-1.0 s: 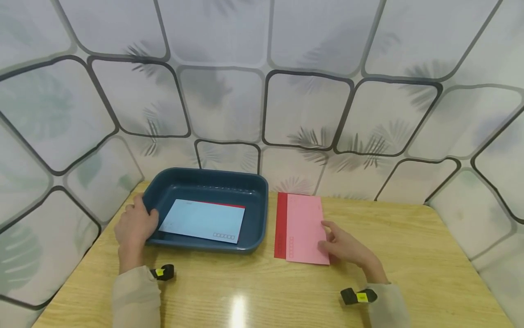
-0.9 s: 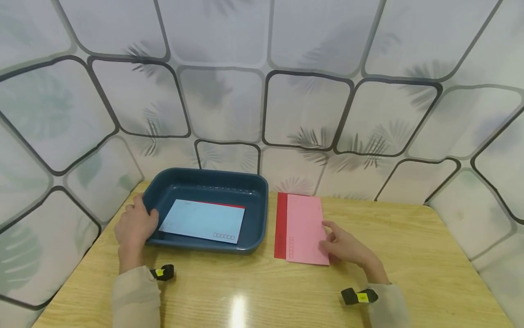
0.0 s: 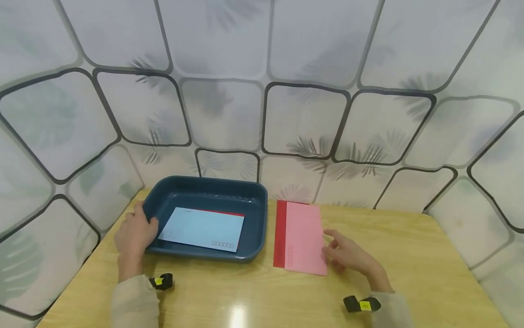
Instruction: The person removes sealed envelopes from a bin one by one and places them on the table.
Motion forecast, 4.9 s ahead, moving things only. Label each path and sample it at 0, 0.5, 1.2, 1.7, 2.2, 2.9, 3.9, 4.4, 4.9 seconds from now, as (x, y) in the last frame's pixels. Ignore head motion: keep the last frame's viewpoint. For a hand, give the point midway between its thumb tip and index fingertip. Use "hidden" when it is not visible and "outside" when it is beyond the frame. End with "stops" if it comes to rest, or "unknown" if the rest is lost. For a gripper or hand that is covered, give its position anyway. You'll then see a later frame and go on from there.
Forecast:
right hand: (322, 239) (323, 239) (326, 239) (327, 233) (312, 229) (280, 223) (246, 221) (233, 217) (222, 217)

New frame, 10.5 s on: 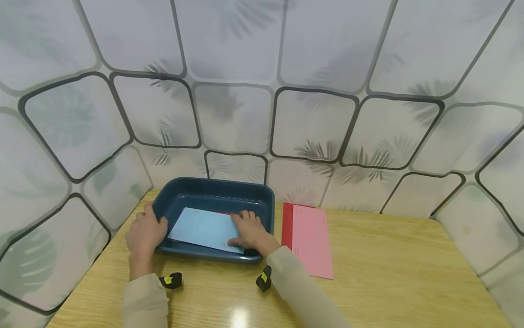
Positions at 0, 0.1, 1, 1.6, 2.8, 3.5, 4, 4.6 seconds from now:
light blue envelope: (210, 230) (209, 230) (209, 228) (209, 226) (219, 216) (235, 209) (253, 207) (278, 202)
right hand: (229, 227) (230, 227) (225, 231) (223, 230) (233, 223) (252, 219) (271, 221) (294, 218)

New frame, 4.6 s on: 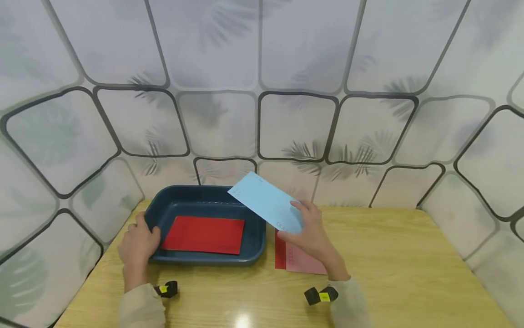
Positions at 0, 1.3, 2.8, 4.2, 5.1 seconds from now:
light blue envelope: (268, 203) (296, 203) (317, 227) (322, 240) (320, 241)
right hand: (285, 218) (311, 219) (328, 238) (331, 253) (336, 251)

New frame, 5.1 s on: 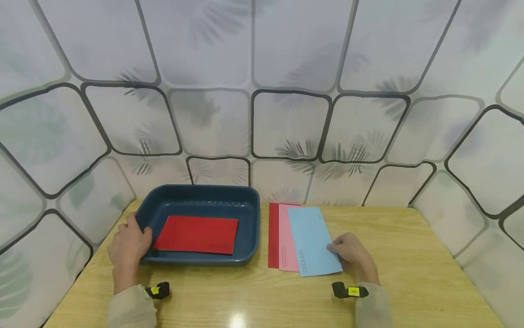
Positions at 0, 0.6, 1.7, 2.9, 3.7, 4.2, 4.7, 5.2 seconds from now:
right hand: (330, 250) (331, 247) (329, 247) (329, 246) (328, 245) (329, 244) (331, 240) (298, 227)

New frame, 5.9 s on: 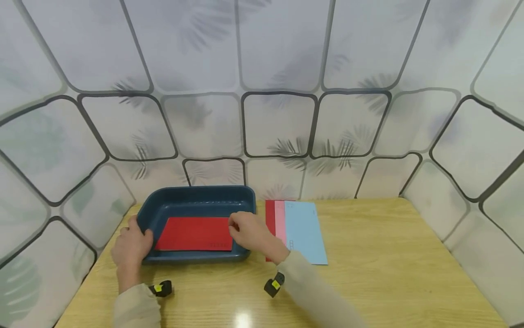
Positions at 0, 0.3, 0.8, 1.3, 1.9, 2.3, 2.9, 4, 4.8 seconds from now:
right hand: (230, 229) (224, 231) (219, 238) (211, 238) (210, 237) (212, 238) (213, 236) (213, 235) (214, 241)

